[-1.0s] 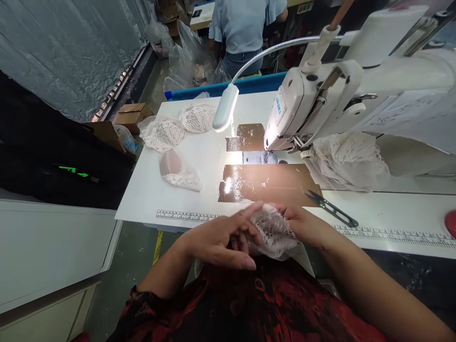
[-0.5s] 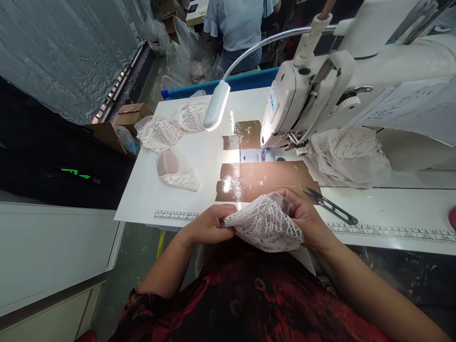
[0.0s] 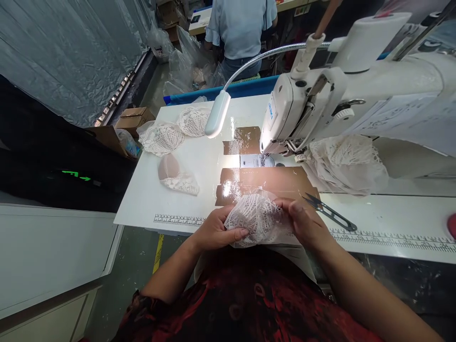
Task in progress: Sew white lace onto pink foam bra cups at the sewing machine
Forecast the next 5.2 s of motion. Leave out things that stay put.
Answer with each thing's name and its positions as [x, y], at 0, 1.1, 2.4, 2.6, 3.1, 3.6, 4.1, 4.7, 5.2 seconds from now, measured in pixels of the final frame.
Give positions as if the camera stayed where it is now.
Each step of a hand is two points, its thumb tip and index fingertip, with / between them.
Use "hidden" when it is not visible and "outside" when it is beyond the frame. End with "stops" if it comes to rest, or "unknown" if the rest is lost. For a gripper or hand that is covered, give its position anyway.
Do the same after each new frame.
pink foam bra cup with white lace: [255, 218] [247, 223] [253, 229] [249, 230] [207, 160] [242, 173] [244, 175] [244, 167] [244, 167]
left hand: [248, 233]/[249, 222] [243, 231]/[244, 209] [262, 217]/[257, 218] [256, 212]/[250, 215] [220, 161]/[215, 170] [266, 187]/[255, 190] [261, 174]/[263, 169] [260, 182]/[262, 164] [259, 169]/[263, 165]
right hand: [280, 204]/[270, 219] [248, 222]/[249, 224] [259, 209]/[264, 217] [262, 205]/[264, 213] [258, 231]/[242, 230] [273, 186]/[264, 190] [276, 181]/[262, 177] [273, 174]/[262, 173] [275, 174]/[262, 172]

